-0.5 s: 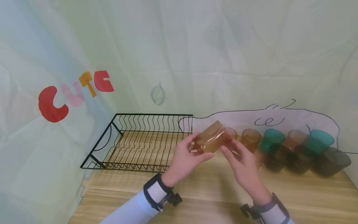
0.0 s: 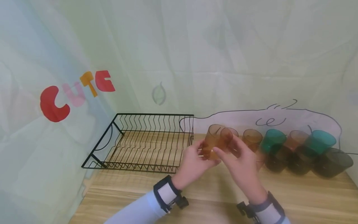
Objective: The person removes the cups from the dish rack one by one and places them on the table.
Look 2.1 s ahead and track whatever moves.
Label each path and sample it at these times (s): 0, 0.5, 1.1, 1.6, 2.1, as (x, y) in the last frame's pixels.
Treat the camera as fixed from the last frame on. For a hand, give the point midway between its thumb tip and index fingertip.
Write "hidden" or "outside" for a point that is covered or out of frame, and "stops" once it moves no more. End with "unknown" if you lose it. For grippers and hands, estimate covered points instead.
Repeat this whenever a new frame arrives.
amber translucent cup: (215, 141) (216, 144) (221, 145) (225, 153) (228, 154)
left hand: (209, 150) (210, 154) (200, 146) (185, 137) (183, 138)
right hand: (213, 140) (211, 143) (216, 145) (220, 152) (221, 152)

